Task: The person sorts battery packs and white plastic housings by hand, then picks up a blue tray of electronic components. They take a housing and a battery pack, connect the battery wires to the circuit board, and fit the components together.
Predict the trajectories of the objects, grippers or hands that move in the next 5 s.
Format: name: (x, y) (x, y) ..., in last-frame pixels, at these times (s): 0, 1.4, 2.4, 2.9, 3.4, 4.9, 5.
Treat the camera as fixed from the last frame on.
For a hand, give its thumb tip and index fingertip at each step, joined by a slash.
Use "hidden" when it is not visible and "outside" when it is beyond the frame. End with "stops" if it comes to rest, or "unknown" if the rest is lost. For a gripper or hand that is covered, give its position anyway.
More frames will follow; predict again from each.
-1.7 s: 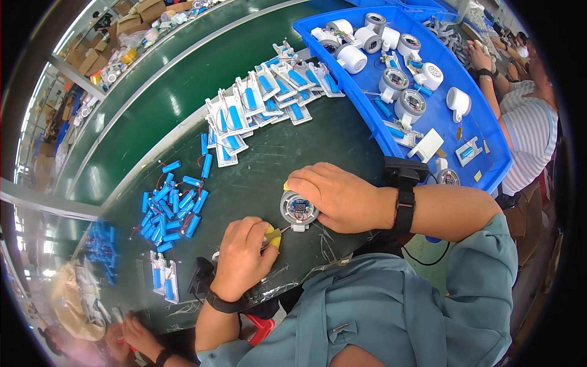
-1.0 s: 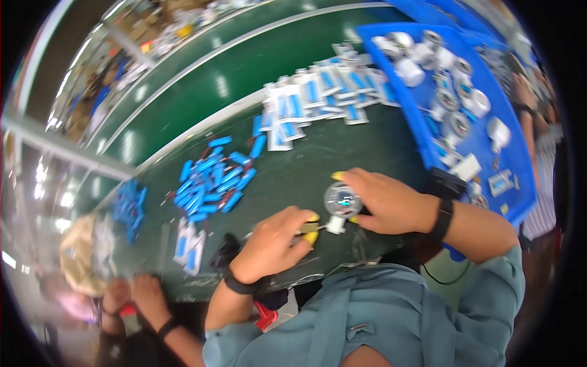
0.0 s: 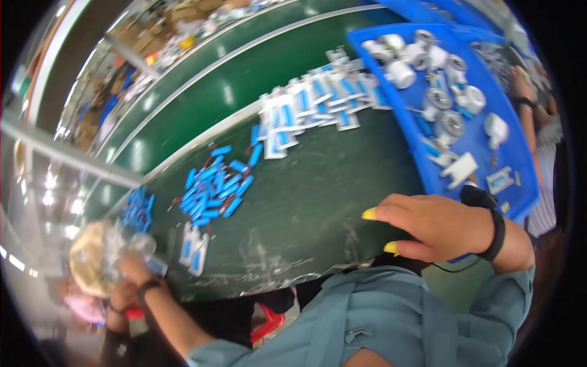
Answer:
white round fan housing with circuit board: (449, 125) (443, 137) (426, 132) (426, 131) (462, 109) hidden hidden
white holder with blue battery: (437, 151) (437, 151) (437, 151) (437, 151) (448, 125) hidden hidden
left hand: (122, 264)/(114, 261) (240, 256)/(225, 233) (308, 84)/(297, 69) (329, 132)/(326, 103) (329, 176)/(325, 159) (262, 234)/(263, 224) (259, 237)/(261, 227)
right hand: (400, 253)/(373, 218) (439, 157)/(443, 123) (426, 154)/(429, 126) (427, 154)/(429, 126) (461, 137)/(468, 93) (325, 243)/(322, 217) (320, 238)/(321, 212)

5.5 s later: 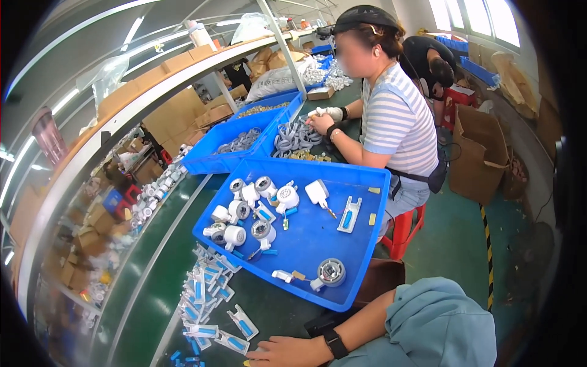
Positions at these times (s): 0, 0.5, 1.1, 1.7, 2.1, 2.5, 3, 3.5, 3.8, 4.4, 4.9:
white round fan housing with circuit board: hidden (235, 359) (232, 343) (235, 343) (196, 343) (198, 345) (200, 340) (201, 339) (201, 338) (203, 335) outside
white holder with blue battery: hidden hidden hidden hidden outside outside outside (227, 366) (226, 366) (225, 364) outside
right hand: outside/(248, 361) (266, 357)/(243, 355) outside/(238, 350) outside/(248, 348) (274, 357)/(252, 333) stops

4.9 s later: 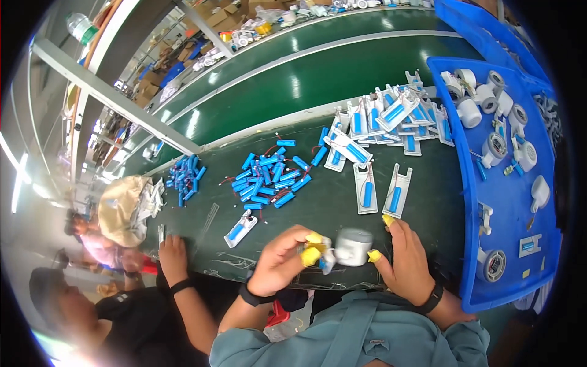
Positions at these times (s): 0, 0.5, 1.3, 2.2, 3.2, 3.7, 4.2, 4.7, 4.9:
white round fan housing with circuit board: (353, 247) (194, 210) (212, 231) hidden hidden hidden hidden hidden hidden
white holder with blue battery: (327, 258) (188, 227) (232, 245) hidden hidden hidden hidden hidden hidden
white round fan housing with circuit board: (493, 265) (493, 265) (493, 265) (420, 205) (361, 237) (395, 245) (400, 249) stops
white holder with blue battery: (485, 218) (485, 218) (485, 218) (363, 238) (366, 267) stops
left hand: (311, 255)/(318, 239) (175, 213)/(174, 207) (423, 229)/(446, 211) (330, 225)/(338, 207) (356, 237)/(359, 211) (351, 275)/(357, 242) (342, 269)/(343, 254) (340, 268)/(344, 253) (336, 266)/(342, 253)
right hand: (376, 258)/(390, 220) (376, 259)/(382, 227) (368, 259)/(367, 241) (381, 252)/(392, 218) (376, 276)/(393, 230) (388, 269)/(408, 227) (392, 268)/(415, 229) (386, 271)/(410, 232) (384, 270)/(408, 231)

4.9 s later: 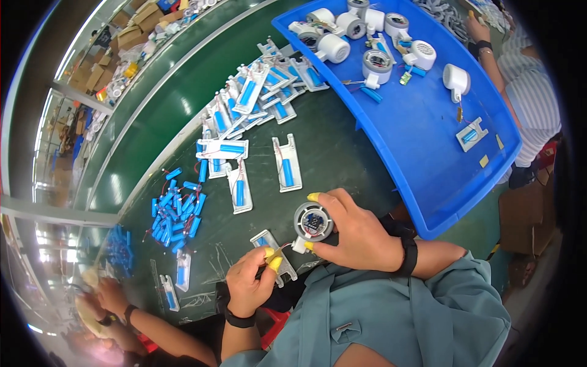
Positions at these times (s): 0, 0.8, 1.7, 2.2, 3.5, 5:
white round fan housing with circuit board: (314, 222) (313, 221) (135, 279) (133, 277) hidden hidden
white holder with blue battery: (273, 257) (269, 259) (143, 293) (148, 285) hidden hidden
white round fan housing with circuit board: (377, 65) (377, 65) (377, 65) (377, 65) (262, 225) (309, 219)
left hand: (271, 262)/(268, 248) (277, 263)/(274, 246) (125, 281)/(121, 276) (201, 161)/(194, 143) (271, 248)/(250, 191) (263, 252)/(260, 239)
right hand: (315, 244)/(315, 197) (324, 241)/(320, 195) (329, 253)/(311, 231) (317, 260)/(306, 238) (324, 244)/(311, 213) (317, 241)/(315, 198)

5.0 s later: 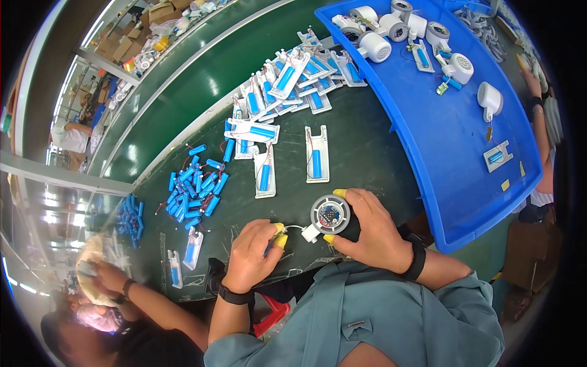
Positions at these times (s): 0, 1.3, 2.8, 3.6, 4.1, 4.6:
white round fan housing with circuit board: (330, 215) (365, 170) stops
blue battery pack: hidden (294, 226) (307, 224) (311, 240) (320, 235) (319, 237)
left hand: (278, 241)/(277, 228) (247, 252)/(235, 234) (158, 264)/(146, 268) (280, 285)/(275, 264) (176, 262)/(173, 254) (175, 265)/(166, 260)
right hand: (334, 238)/(339, 194) (335, 254)/(316, 227) (326, 241)/(305, 221) (322, 247)/(301, 231) (326, 242)/(312, 235) (328, 241)/(313, 235)

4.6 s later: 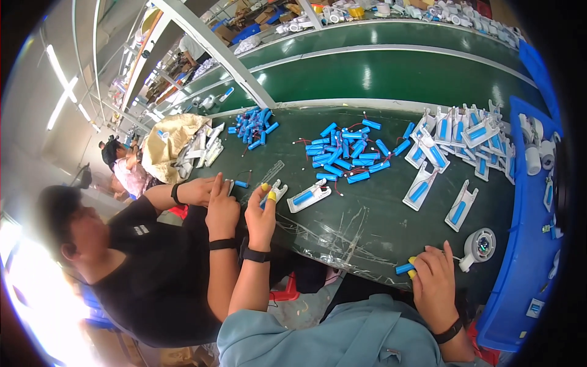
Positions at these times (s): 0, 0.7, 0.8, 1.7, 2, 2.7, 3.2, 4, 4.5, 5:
white round fan housing with circuit board: (481, 245) (481, 245) (481, 245) (481, 245) (481, 245) (481, 245) (481, 245) (462, 208) (350, 51) (280, 80)
blue battery pack: (405, 268) (404, 269) (404, 269) (419, 253) (412, 262) (390, 265) (385, 241) (355, 137) (334, 89) (273, 112)
white plastic battery holder: hidden hidden hidden (349, 233) (383, 254) (387, 265) (383, 241) (355, 135) (334, 85) (274, 111)
white holder with blue battery: (272, 195) (272, 198) (274, 197) (261, 192) stops
left hand: (268, 196)/(262, 185) (267, 205)/(260, 193) (267, 208)/(259, 195) (329, 249)/(328, 218) (360, 267)/(372, 235) (372, 277)/(386, 243) (369, 255)/(375, 222) (426, 220)/(440, 192) (318, 44)/(322, 43) (268, 71)/(264, 74)
right hand: (418, 277)/(416, 264) (415, 279)/(414, 266) (415, 279)/(414, 266) (428, 271)/(431, 254) (423, 277)/(425, 262) (405, 277)/(402, 265) (401, 258)/(399, 243) (446, 256)/(443, 248) (442, 255)/(439, 247) (436, 248)/(433, 233)

